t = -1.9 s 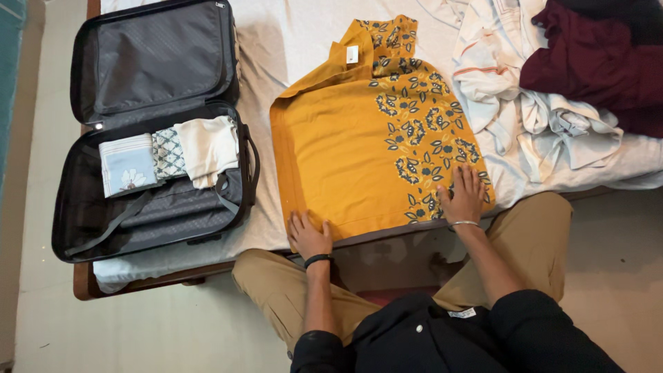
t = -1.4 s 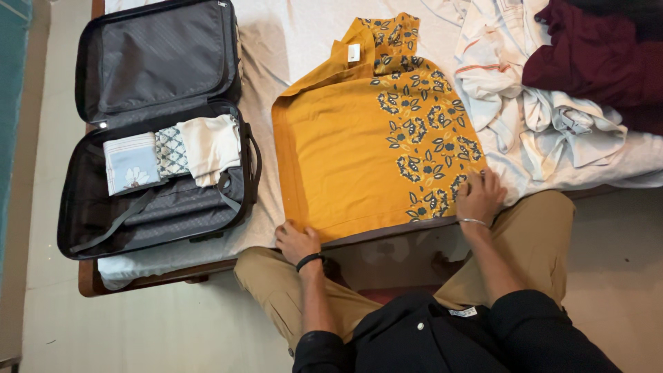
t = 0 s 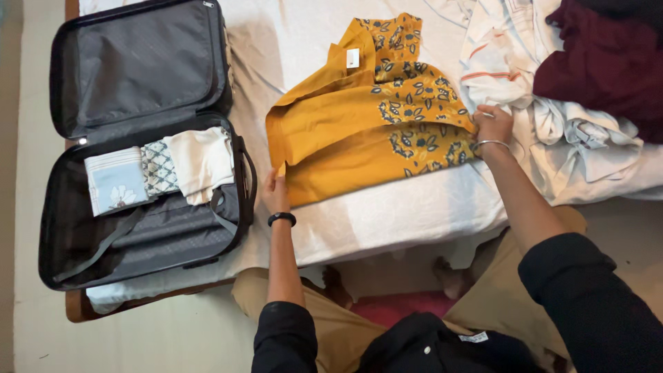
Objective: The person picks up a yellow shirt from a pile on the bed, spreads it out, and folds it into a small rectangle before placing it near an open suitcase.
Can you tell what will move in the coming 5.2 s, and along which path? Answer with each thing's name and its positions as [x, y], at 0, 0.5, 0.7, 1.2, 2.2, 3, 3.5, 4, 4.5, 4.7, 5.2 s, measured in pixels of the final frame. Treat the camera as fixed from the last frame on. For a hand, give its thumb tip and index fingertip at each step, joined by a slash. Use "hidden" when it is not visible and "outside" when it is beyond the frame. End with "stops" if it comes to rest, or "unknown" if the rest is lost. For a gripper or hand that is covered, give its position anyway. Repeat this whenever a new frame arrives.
yellow floral shirt: [371, 122] [369, 123] [370, 123] [369, 121] [374, 143] [373, 151] [379, 150] [379, 150] [379, 150] [379, 150] [371, 144]
left hand: [280, 172]/[274, 163] [277, 204]/[265, 201] [278, 203]/[274, 208] [278, 200]/[279, 204] [280, 237]/[281, 243] [282, 244]/[274, 248] [372, 216]/[360, 195] [376, 212]/[374, 187] [346, 207]/[332, 183] [334, 198]/[318, 175] [297, 160]/[287, 137]
right hand: [475, 113]/[476, 108] [493, 140]/[495, 140] [488, 145]/[487, 156] [478, 149]/[476, 155] [493, 182]/[492, 188] [492, 194]/[506, 196] [388, 207]/[389, 188] [381, 210]/[384, 182] [389, 193]/[405, 160] [400, 180]/[418, 150] [443, 121]/[449, 108]

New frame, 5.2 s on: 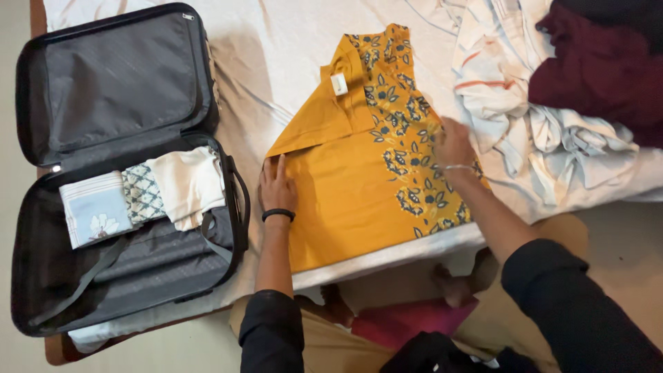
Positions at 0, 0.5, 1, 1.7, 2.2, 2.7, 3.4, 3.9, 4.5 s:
left hand: [292, 179]/[281, 157] [267, 156]/[266, 156] [282, 154]/[269, 141] [273, 138]/[259, 136] [300, 154]/[283, 136] [359, 208]/[349, 184] [308, 221]/[290, 204] [302, 237]/[277, 227] [285, 259]/[268, 254]
right hand: [439, 135]/[444, 122] [452, 111]/[458, 112] [450, 105]/[458, 108] [448, 111]/[458, 109] [457, 123]/[460, 114] [400, 183]/[412, 154] [443, 174]/[465, 148] [459, 191]/[489, 168] [491, 210]/[491, 189]

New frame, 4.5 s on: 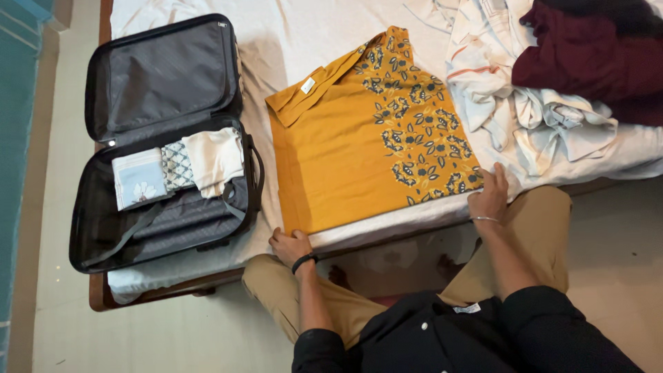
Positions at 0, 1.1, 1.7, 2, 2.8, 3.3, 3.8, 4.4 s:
yellow floral shirt: [371, 139] [368, 133] [374, 155] [377, 165] [373, 150] [369, 146] [369, 149] [373, 161]
left hand: [292, 232]/[277, 227] [288, 219]/[282, 213] [279, 258]/[279, 255] [279, 277]/[279, 272] [274, 186]/[271, 190] [281, 211]/[267, 207] [282, 219]/[279, 229] [289, 236]/[279, 237]
right hand: [480, 190]/[480, 171] [488, 168]/[490, 165] [518, 202]/[517, 197] [525, 223]/[524, 217] [479, 136]/[483, 136] [472, 156]/[482, 151] [469, 168]/[474, 182] [477, 182]/[487, 186]

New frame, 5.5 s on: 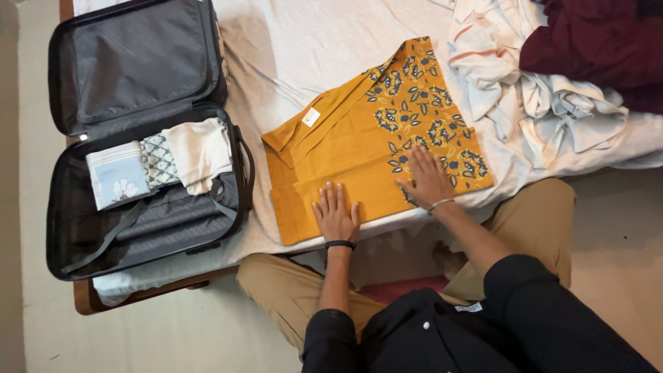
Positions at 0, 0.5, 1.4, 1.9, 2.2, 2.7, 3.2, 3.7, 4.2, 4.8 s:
left hand: [357, 203]/[339, 183] [350, 204]/[331, 188] [394, 198]/[377, 175] [428, 190]/[418, 161] [404, 182]/[394, 157] [356, 186]/[343, 165] [317, 193]/[303, 175] [311, 195]/[295, 179] [312, 201]/[297, 183] [314, 204]/[299, 185]
right hand: [398, 180]/[411, 149] [435, 157]/[458, 129] [446, 172]/[475, 151] [446, 175]/[475, 154] [447, 176]/[475, 155] [447, 176]/[474, 155] [448, 177]/[475, 156] [438, 178]/[453, 156] [348, 171]/[345, 158] [295, 150]/[300, 143]

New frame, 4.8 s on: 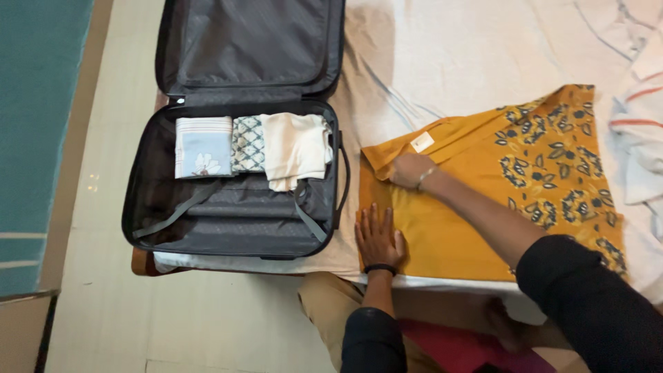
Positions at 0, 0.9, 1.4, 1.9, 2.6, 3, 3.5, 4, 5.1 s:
yellow floral shirt: [487, 197] [484, 189] [483, 189] [482, 187] [477, 186] stops
left hand: [397, 233]/[387, 207] [394, 232]/[385, 207] [393, 234]/[384, 209] [396, 235]/[385, 210] [393, 236]/[384, 210] [393, 237]/[384, 210] [393, 236]/[383, 210] [392, 233]/[383, 208] [383, 225]/[370, 201]
right hand: [392, 168]/[398, 161] [442, 209]/[449, 190] [386, 130]/[389, 117] [383, 119]/[386, 110] [371, 152]/[385, 130] [393, 132]/[409, 106] [443, 122]/[459, 96] [478, 121]/[503, 93] [553, 228]/[583, 207]

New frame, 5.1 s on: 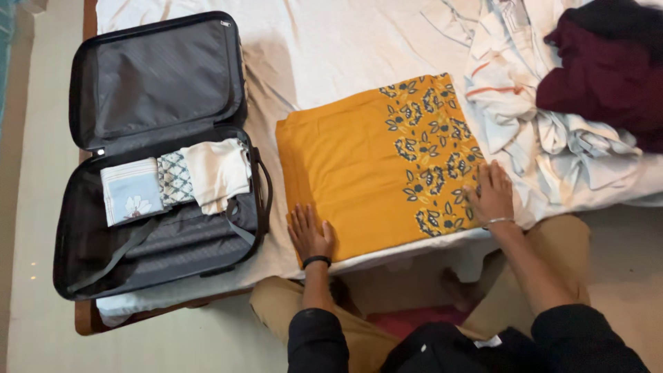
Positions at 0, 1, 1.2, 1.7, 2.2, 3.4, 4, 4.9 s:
left hand: [325, 223]/[308, 204] [314, 250]/[297, 237] [306, 253]/[288, 248] [295, 246]/[282, 245] [285, 253]/[281, 242] [287, 178]/[283, 170] [290, 221]/[287, 223] [288, 231]/[287, 234]
right hand: [464, 189]/[482, 166] [490, 204]/[502, 196] [489, 202]/[501, 204] [498, 196]/[505, 192] [527, 199]/[523, 194] [486, 134]/[486, 136] [496, 178]/[498, 176] [497, 178]/[497, 180]

